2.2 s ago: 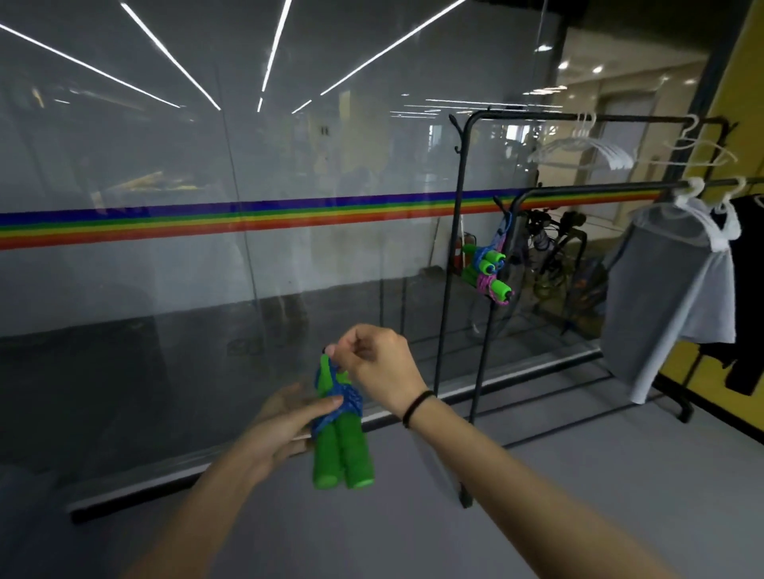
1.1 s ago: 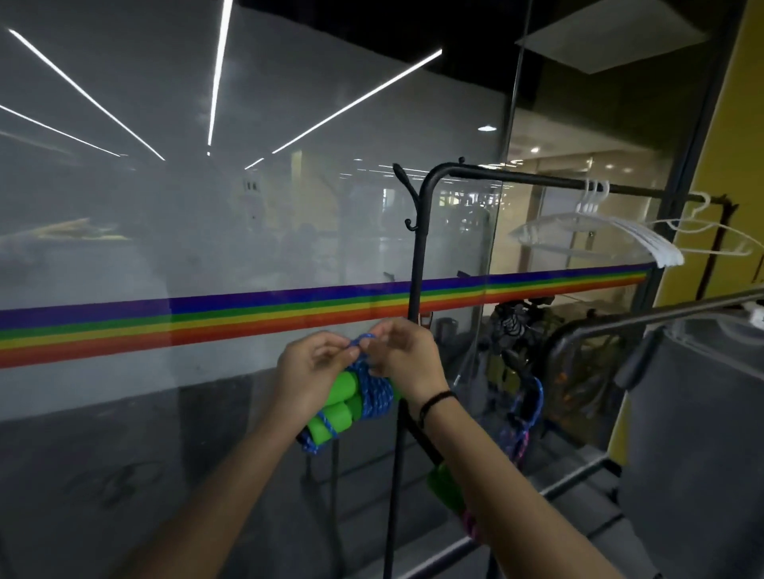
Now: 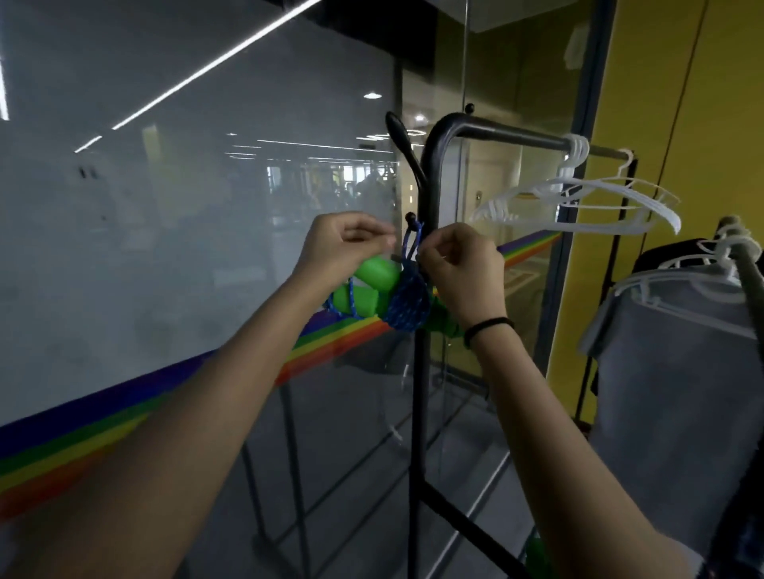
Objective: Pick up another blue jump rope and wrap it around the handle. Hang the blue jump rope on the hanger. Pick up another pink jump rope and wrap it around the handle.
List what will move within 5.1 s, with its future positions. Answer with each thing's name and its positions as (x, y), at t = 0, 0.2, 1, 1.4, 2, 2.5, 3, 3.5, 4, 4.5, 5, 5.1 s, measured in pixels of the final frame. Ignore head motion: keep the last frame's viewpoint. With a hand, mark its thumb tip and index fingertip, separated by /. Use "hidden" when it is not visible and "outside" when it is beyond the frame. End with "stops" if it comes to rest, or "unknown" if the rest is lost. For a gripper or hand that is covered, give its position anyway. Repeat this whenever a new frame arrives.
blue jump rope with green handles: (403, 301) (477, 348) stops
left hand: (392, 243)/(391, 235) (353, 291)/(354, 283) unknown
right hand: (423, 246)/(424, 247) (399, 305)/(392, 308) unknown

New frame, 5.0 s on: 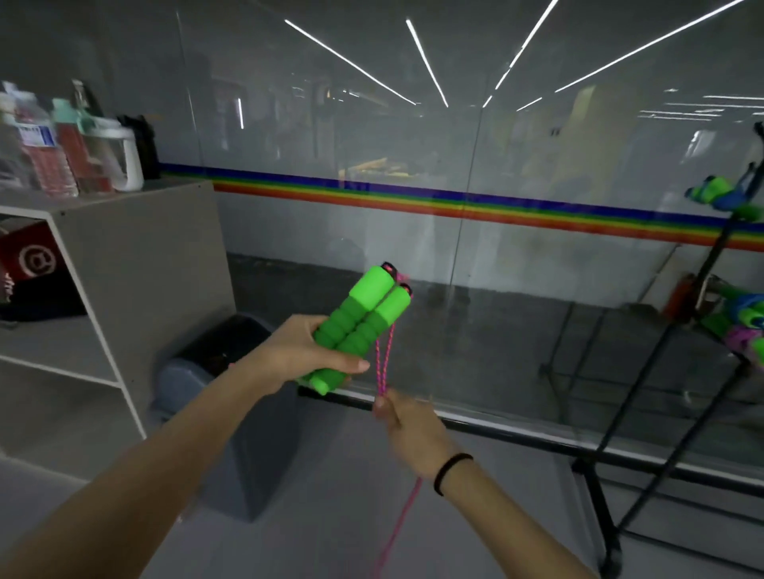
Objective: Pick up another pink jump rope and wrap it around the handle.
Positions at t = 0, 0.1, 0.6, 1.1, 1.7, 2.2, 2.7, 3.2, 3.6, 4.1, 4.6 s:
pink jump rope with green handles: (357, 327) (373, 338) (492, 318) (554, 405) (522, 325) (544, 381) (504, 309) (509, 339) (538, 378) (525, 326) (461, 271)
left hand: (369, 377)/(361, 352) (376, 386)/(367, 362) (545, 377)/(545, 347) (588, 421)/(583, 392) (580, 355)/(558, 330) (575, 400)/(582, 368) (547, 329)/(534, 322) (524, 357)/(525, 323) (556, 398)/(577, 375) (608, 335)/(573, 338) (523, 271)/(500, 287)
right hand: (377, 399)/(372, 415) (401, 404)/(396, 401) (565, 337)/(564, 359) (644, 365)/(651, 359) (606, 365)/(606, 385) (577, 327)/(591, 334) (555, 353)/(575, 374) (577, 357)/(578, 360) (574, 335)/(576, 337) (576, 328)/(585, 342) (612, 325)/(614, 353)

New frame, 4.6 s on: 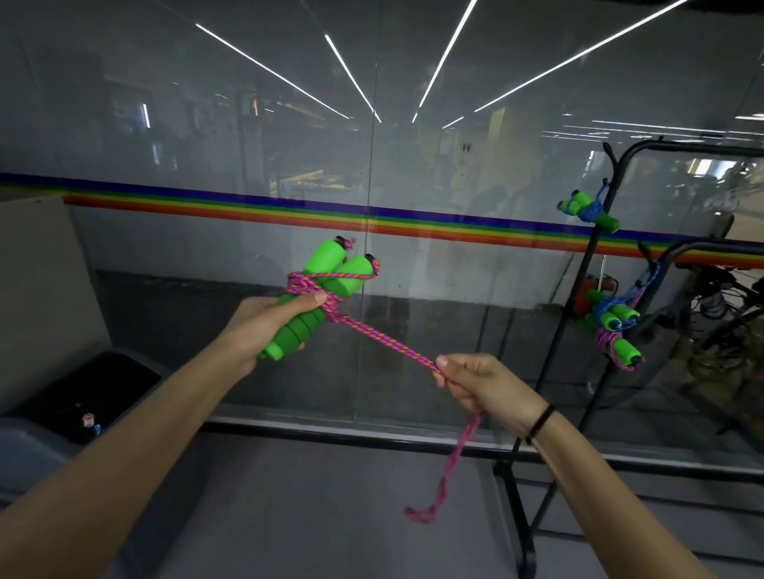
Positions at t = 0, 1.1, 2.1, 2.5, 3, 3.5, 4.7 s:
pink jump rope with green handles: (315, 296) (398, 397) (368, 359) (407, 445) (389, 359) (377, 337) (365, 349)
left hand: (335, 301)/(321, 320) (397, 442)/(393, 405) (374, 394)/(342, 380) (381, 481)/(395, 448) (391, 404)/(395, 394) (381, 345)/(399, 360) (367, 357)/(390, 371)
right hand: (437, 355)/(440, 385) (408, 348)/(406, 350) (398, 385)/(404, 377) (396, 373)/(392, 367) (413, 362)/(420, 369) (425, 338)/(421, 335) (370, 357)/(383, 339)

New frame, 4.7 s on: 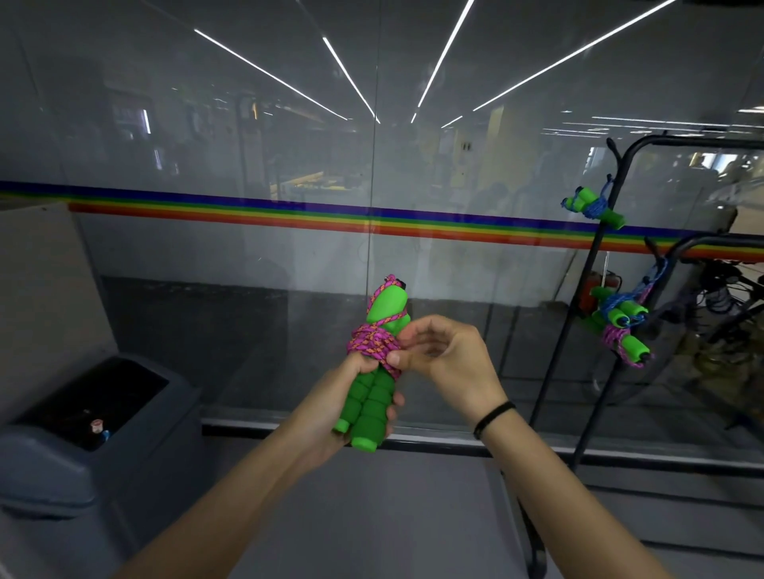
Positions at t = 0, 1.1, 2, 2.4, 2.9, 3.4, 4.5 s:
pink jump rope with green handles: (377, 351) (380, 374) (369, 367) (362, 365) (363, 369) (361, 379) (340, 377)
left hand: (380, 359)/(403, 373) (385, 381)/(403, 400) (373, 373)/(397, 395) (367, 370)/(384, 393) (367, 372)/(390, 397) (358, 386)/(379, 416) (340, 396)/(364, 409)
right hand: (383, 359)/(396, 341) (398, 372)/(408, 371) (385, 369)/(394, 369) (375, 372)/(380, 358) (375, 376)/(381, 368) (373, 387)/(391, 385) (365, 363)/(364, 357)

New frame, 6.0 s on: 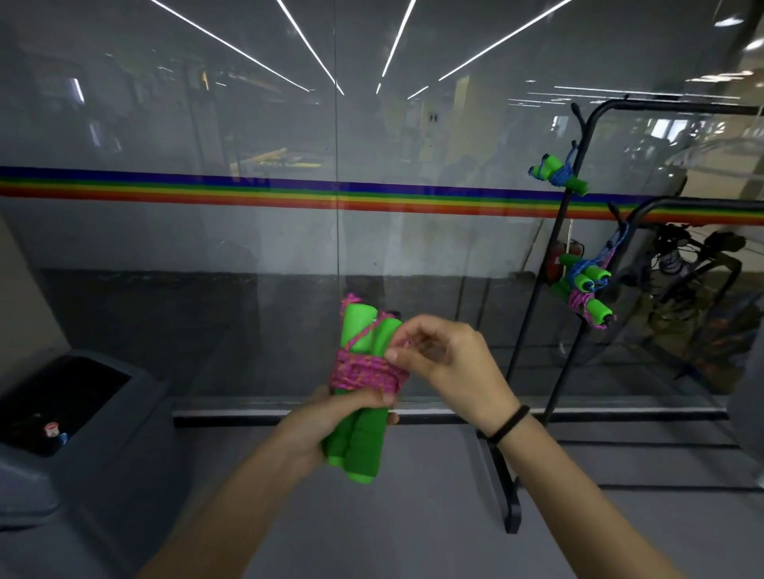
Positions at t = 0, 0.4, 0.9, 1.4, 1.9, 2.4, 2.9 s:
pink jump rope with green handles: (366, 376) (433, 363) (464, 342) (455, 299) (463, 235) (526, 169) (559, 124)
left hand: (405, 406)/(396, 388) (466, 396)/(451, 390) (482, 353)/(487, 356) (457, 282)/(433, 266) (471, 220)/(469, 217) (534, 149)/(534, 150) (572, 104)/(573, 103)
right hand: (384, 354)/(388, 349) (468, 329)/(471, 329) (474, 306)/(473, 300) (449, 260)/(447, 253) (478, 213)/(474, 207) (543, 148)/(537, 145) (578, 99)/(578, 103)

